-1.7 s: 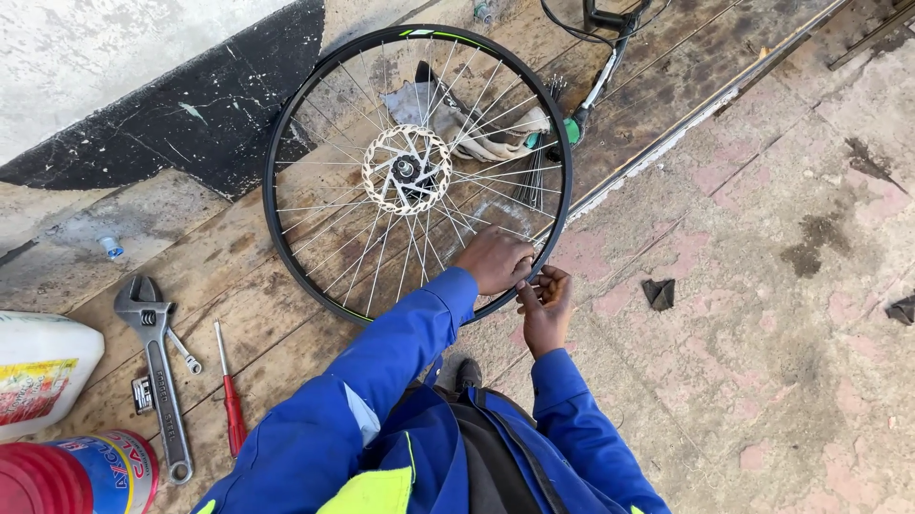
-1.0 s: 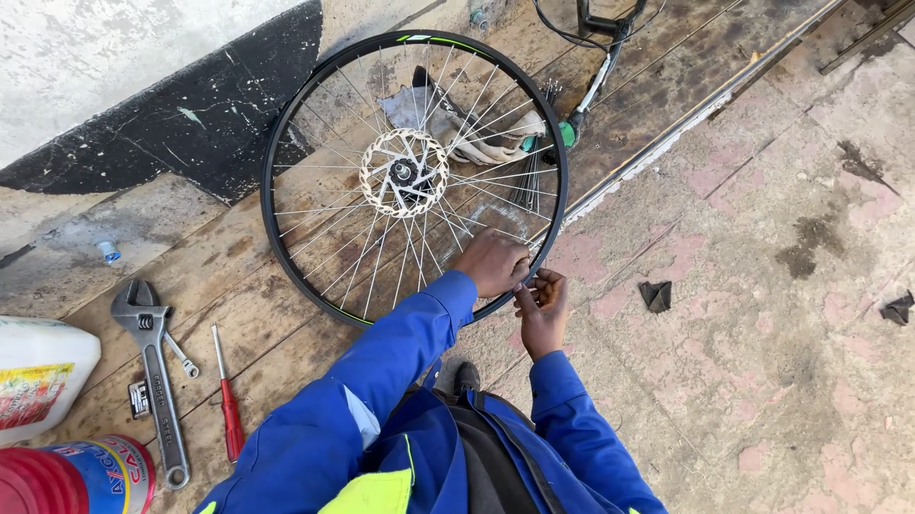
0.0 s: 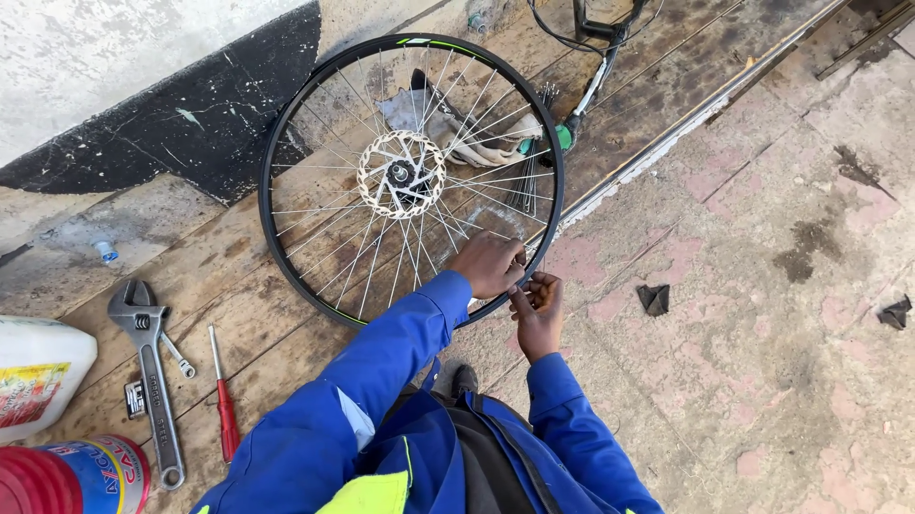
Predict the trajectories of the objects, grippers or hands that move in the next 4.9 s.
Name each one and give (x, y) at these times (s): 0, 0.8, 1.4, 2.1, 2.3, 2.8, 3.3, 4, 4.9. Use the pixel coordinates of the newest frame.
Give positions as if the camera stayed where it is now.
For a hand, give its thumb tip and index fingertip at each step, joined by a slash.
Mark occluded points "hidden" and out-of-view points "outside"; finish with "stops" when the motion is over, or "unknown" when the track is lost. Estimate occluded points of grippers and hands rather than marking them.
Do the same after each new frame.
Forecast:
left hand: (523, 267)/(516, 265) (519, 267)/(515, 267) (521, 266)/(516, 269) (517, 263)/(522, 254) (525, 260)/(529, 252) (529, 259)/(528, 253) (531, 250)/(530, 242) (525, 221)/(529, 210) (551, 219)/(552, 211)
right hand: (512, 287)/(532, 278) (512, 288)/(532, 278) (512, 287)/(532, 279) (524, 277)/(531, 273) (525, 277)/(529, 274) (525, 276)/(531, 270) (536, 263)/(540, 257) (564, 212)/(560, 223) (563, 229)/(559, 222)

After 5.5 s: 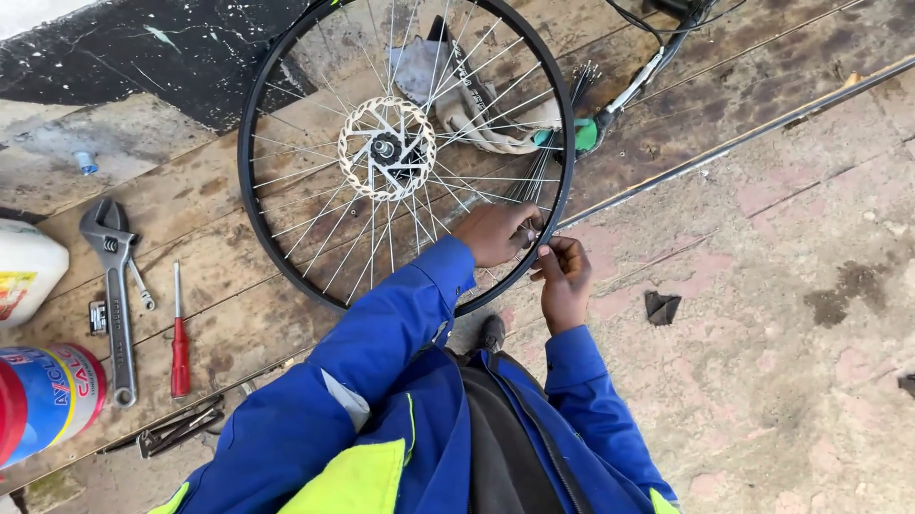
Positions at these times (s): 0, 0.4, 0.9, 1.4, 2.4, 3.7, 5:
left hand: (531, 238)/(537, 221) (532, 238)/(532, 238) (534, 226)/(523, 238) (526, 243)/(531, 236) (535, 233)/(530, 235) (538, 233)/(523, 241) (534, 234)/(531, 239)

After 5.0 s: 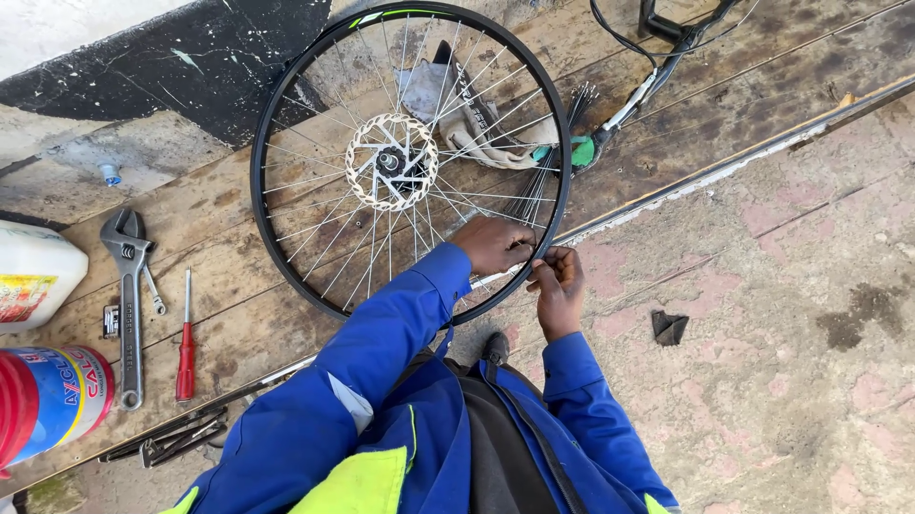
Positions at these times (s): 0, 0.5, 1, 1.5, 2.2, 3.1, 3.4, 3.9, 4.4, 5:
right hand: (538, 262)/(542, 255) (539, 262)/(543, 255) (541, 260)/(546, 252) (544, 252)/(550, 248) (547, 248)/(553, 244) (566, 224)/(567, 225) (553, 252)/(548, 258) (553, 251)/(550, 253) stops

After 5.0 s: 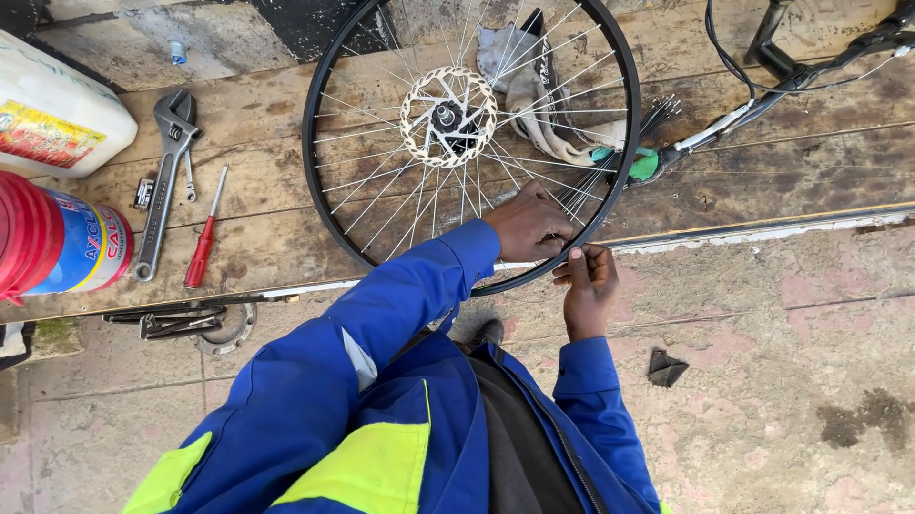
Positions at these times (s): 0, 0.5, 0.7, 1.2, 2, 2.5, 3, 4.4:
left hand: (561, 242)/(554, 246) (569, 234)/(570, 224) (570, 230)/(571, 227) (570, 241)/(572, 232) (570, 234)/(567, 233) stops
right hand: (579, 251)/(575, 252) (614, 216)/(611, 217) (593, 246)/(587, 244) (584, 257)/(583, 247) (580, 244)/(583, 244) (570, 241)/(578, 244) (573, 245)/(603, 242) (570, 246)/(605, 232)

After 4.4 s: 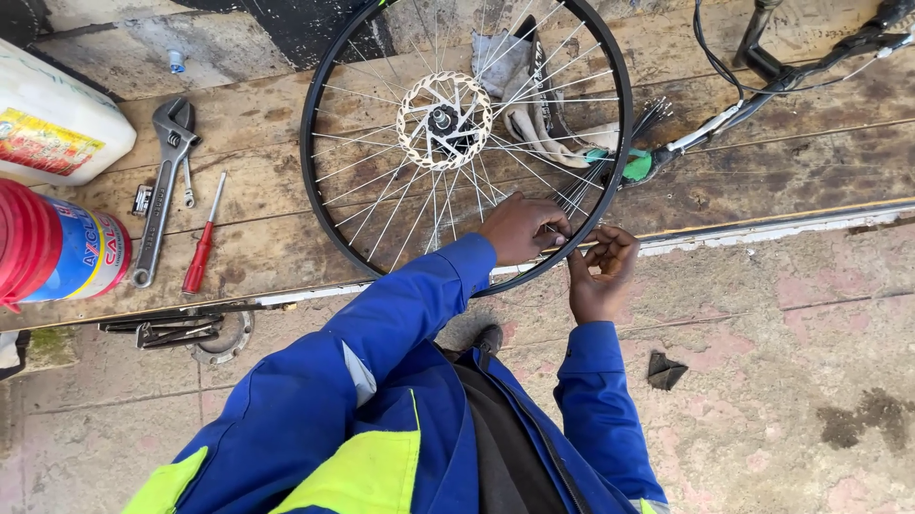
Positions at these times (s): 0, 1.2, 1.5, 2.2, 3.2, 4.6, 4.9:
left hand: (566, 237)/(563, 236) (557, 224)/(569, 229) (558, 227)/(562, 235) (559, 230)/(562, 235) (565, 235)/(569, 233) (572, 227)/(577, 223) (575, 215)/(571, 226)
right hand: (570, 246)/(604, 231) (574, 244)/(581, 232) (576, 247)/(593, 240) (575, 257)/(575, 248) (573, 263)/(583, 243) (573, 250)/(588, 235) (588, 250)/(590, 238)

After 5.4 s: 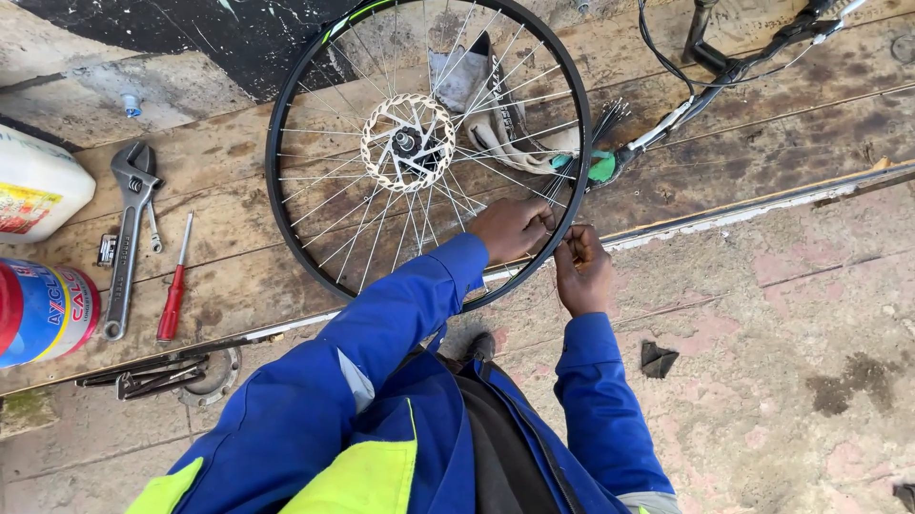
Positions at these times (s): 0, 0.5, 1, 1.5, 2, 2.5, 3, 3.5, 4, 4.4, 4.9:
right hand: (563, 241)/(561, 241) (557, 244)/(562, 238) (561, 242)/(560, 241) (561, 243)/(561, 241) (558, 241)/(558, 239) (558, 244)/(559, 241) (553, 239)/(559, 243) (559, 246)/(559, 246) (567, 245)/(562, 240) (557, 261)/(542, 265) (527, 271)/(524, 274)

